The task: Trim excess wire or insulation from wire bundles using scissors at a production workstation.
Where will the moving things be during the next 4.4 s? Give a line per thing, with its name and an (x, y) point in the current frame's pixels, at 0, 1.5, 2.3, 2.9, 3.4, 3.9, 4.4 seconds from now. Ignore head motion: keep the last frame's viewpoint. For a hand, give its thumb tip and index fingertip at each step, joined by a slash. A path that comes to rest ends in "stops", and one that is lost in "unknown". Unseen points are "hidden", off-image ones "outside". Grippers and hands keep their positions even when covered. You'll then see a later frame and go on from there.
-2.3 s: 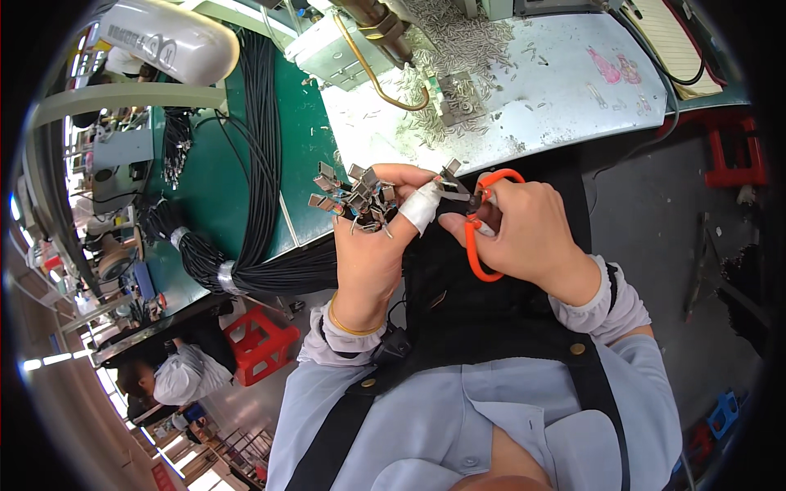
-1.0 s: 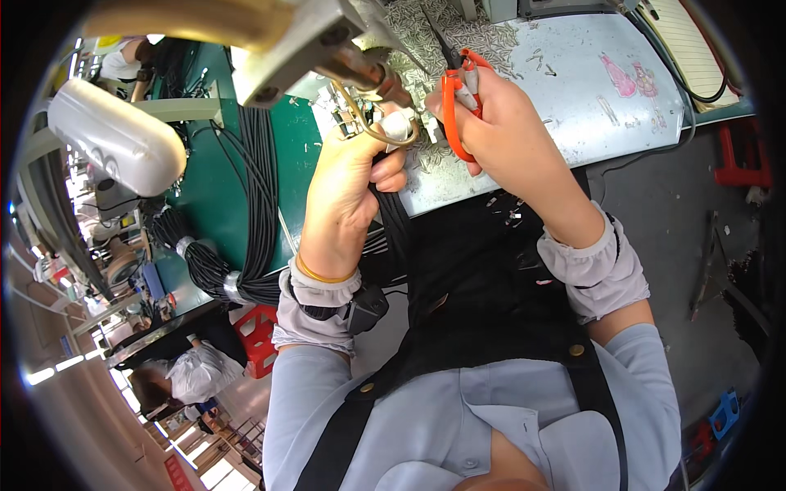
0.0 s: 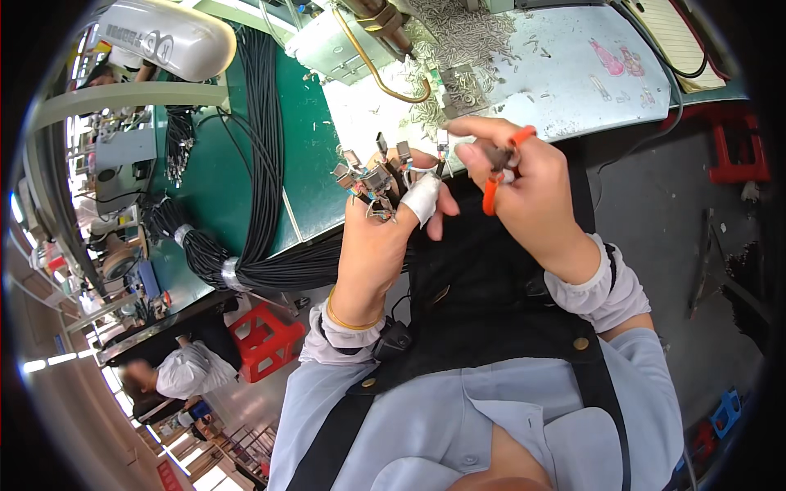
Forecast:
orange-handled scissors: (501, 162) (472, 193) (458, 56) (477, 67) (466, 161) (468, 216) (505, 198)
bundle of black cables with metal connectors: (381, 187) (368, 200) (375, 111) (370, 113) (394, 196) (370, 191) (363, 188)
left hand: (430, 183)/(431, 160) (432, 192)/(421, 172) (403, 95)/(401, 92) (409, 109)/(414, 101) (435, 194)/(440, 172) (422, 196)/(421, 164) (421, 192)/(417, 170)
right hand: (469, 147)/(458, 131) (459, 213)/(495, 210) (441, 78)/(447, 87) (446, 85)/(455, 92) (448, 173)/(447, 158) (444, 176)/(446, 164) (456, 181)/(453, 171)

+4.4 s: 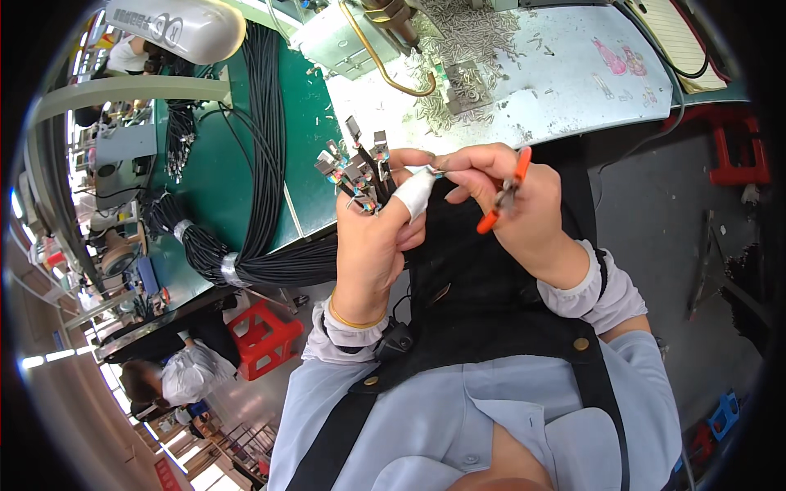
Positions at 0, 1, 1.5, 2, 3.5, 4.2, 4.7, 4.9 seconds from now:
orange-handled scissors: (508, 194) (469, 197) (516, 90) (463, 45) (500, 122) (500, 191) (499, 182) (501, 174)
bundle of black cables with metal connectors: (366, 182) (358, 188) (379, 107) (381, 104) (375, 190) (369, 186) (380, 189) (401, 202)
left hand: (425, 186)/(420, 165) (429, 183)/(423, 165) (411, 90)/(410, 88) (407, 92)/(404, 86) (436, 194)/(438, 170) (422, 197)/(421, 166) (432, 188)/(423, 167) (442, 181)/(431, 163)
right hand: (459, 176)/(457, 166) (449, 215)/(491, 211) (476, 102)/(486, 121) (443, 70)/(451, 85) (446, 152)/(445, 153) (461, 169)/(455, 158) (467, 173)/(467, 169) (466, 167)/(467, 164)

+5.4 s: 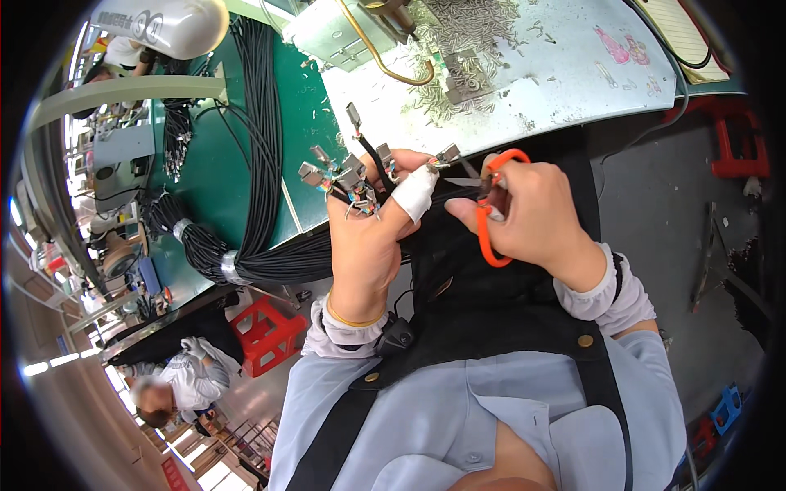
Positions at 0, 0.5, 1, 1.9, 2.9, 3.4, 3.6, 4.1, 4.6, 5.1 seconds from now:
orange-handled scissors: (488, 191) (489, 179) (468, 39) (544, 68) (507, 235) (447, 139) (468, 199) (502, 205) (502, 170) (508, 176)
bundle of black cables with metal connectors: (359, 190) (370, 137) (380, 96) (355, 130) (340, 196) (386, 227) (352, 195) (339, 202) (358, 213) (352, 201)
left hand: (427, 184)/(422, 163) (419, 146)/(420, 132) (407, 72)/(412, 74) (403, 124)/(413, 105) (371, 181)/(384, 160) (422, 193)/(424, 179) (414, 190)/(402, 165) (401, 204)/(397, 179) (428, 203)/(413, 179) (426, 192)/(414, 177)
right hand: (462, 207)/(497, 197) (455, 184)/(485, 195) (438, 57)/(453, 71) (500, 67)/(507, 67) (479, 210)/(487, 201) (436, 163)/(444, 164) (448, 142)/(444, 131) (447, 189)/(440, 167) (453, 181)/(451, 175) (452, 184)/(454, 177)

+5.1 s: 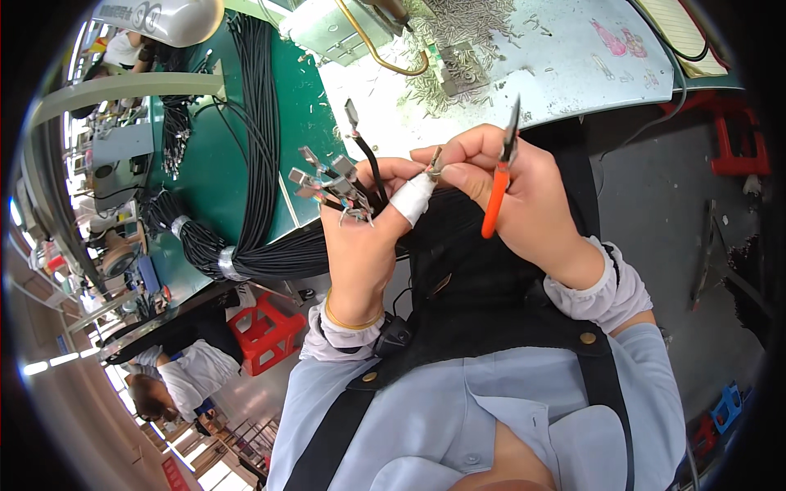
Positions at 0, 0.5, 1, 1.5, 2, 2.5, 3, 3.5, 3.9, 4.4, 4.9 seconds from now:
orange-handled scissors: (504, 167) (462, 196) (519, 74) (461, 32) (471, 40) (491, 98) (486, 123) (483, 217) (484, 194) (479, 187) (516, 128)
bundle of black cables with metal connectors: (348, 194) (337, 194) (368, 90) (374, 85) (369, 93) (399, 181) (378, 181) (360, 169) (380, 196) (352, 182) (360, 97)
left hand: (421, 184)/(409, 169) (412, 180)/(401, 167) (403, 77)/(405, 73) (405, 72)/(402, 69) (396, 77)/(406, 75) (452, 172)/(460, 164) (441, 163)/(425, 144) (424, 172)/(417, 155) (436, 172)/(427, 158) (432, 177)/(423, 161) (408, 95)/(408, 87)
right hand: (447, 176)/(449, 169) (441, 216)/(478, 207) (471, 83)/(474, 106) (436, 51)/(443, 64) (438, 54)/(445, 69) (441, 116)/(444, 119) (449, 162)/(453, 184) (461, 171)/(445, 153) (459, 160)/(460, 151) (462, 199)/(488, 191) (472, 129)/(489, 164)

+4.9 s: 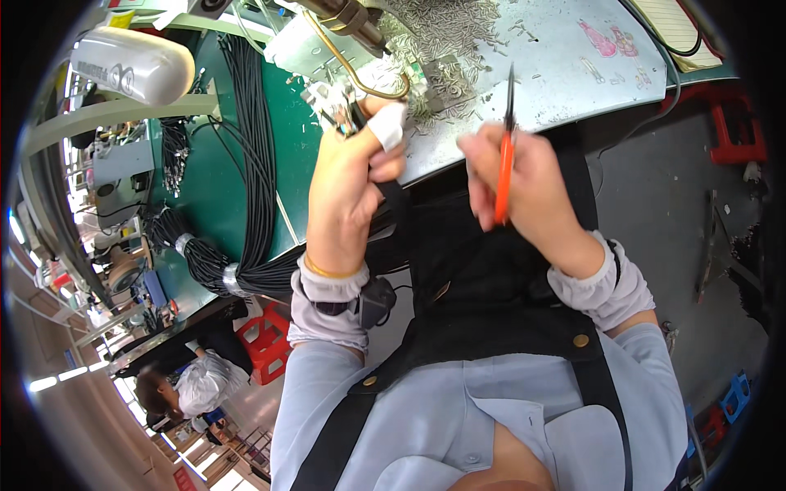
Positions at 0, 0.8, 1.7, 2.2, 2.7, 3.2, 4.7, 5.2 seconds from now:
orange-handled scissors: (507, 141) (447, 45) (491, 171) (458, 218) (509, 138) (479, 171) (471, 208) (469, 201)
bundle of black cables with metal connectors: (350, 117) (362, 98) (340, 185) (345, 181) (363, 204) (362, 208) (354, 209) (351, 211)
left hand: (397, 113)/(397, 104) (390, 85)/(386, 83) (403, 176)/(398, 162) (404, 188)/(396, 169) (406, 186)/(393, 171) (417, 195)/(400, 173) (422, 204)/(414, 180) (422, 199)/(409, 175)
right hand: (462, 145)/(481, 179) (422, 67)/(432, 76) (436, 157)/(446, 155) (438, 172)/(432, 161) (467, 138)/(457, 108) (445, 176)/(445, 167) (458, 242)/(504, 217) (446, 229)/(479, 203)

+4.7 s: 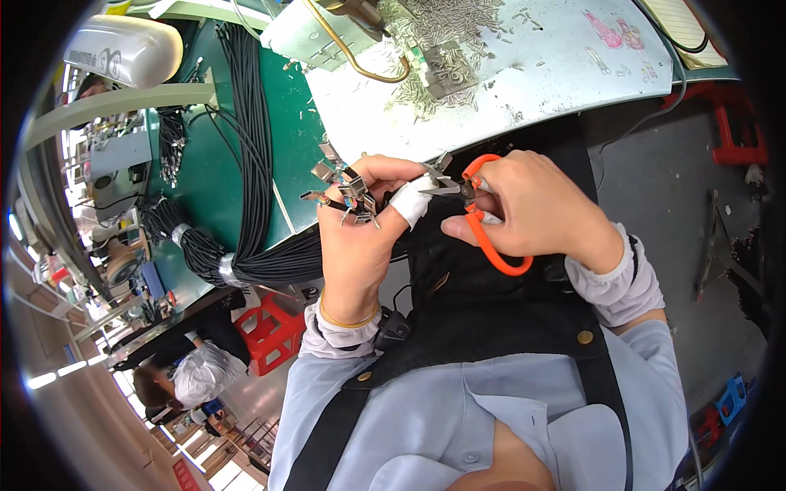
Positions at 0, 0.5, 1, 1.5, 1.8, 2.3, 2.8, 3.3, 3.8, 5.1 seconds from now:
orange-handled scissors: (470, 196) (469, 190) (466, 194) (469, 196) (520, 114) (444, 29) (444, 32) (516, 98) (566, 115) (505, 171)
bundle of black cables with metal connectors: (350, 196) (347, 199) (347, 196) (352, 174) (353, 95) (349, 82) (349, 84) (334, 154) (329, 185) (381, 220)
left hand: (421, 192)/(413, 167) (420, 186)/(407, 162) (419, 187)/(407, 161) (418, 171)/(410, 148) (392, 87)/(390, 81) (387, 69)/(386, 72) (391, 71)/(387, 67) (387, 145)/(398, 127) (383, 168)/(390, 148) (418, 194)/(408, 174)
right hand: (457, 231)/(504, 207) (445, 218)/(479, 192) (443, 218)/(479, 206) (446, 214)/(485, 221) (471, 120)/(478, 144) (425, 50)/(425, 60) (430, 50)/(434, 61) (461, 112)/(473, 122) (512, 134)/(514, 137) (449, 175)/(446, 165)

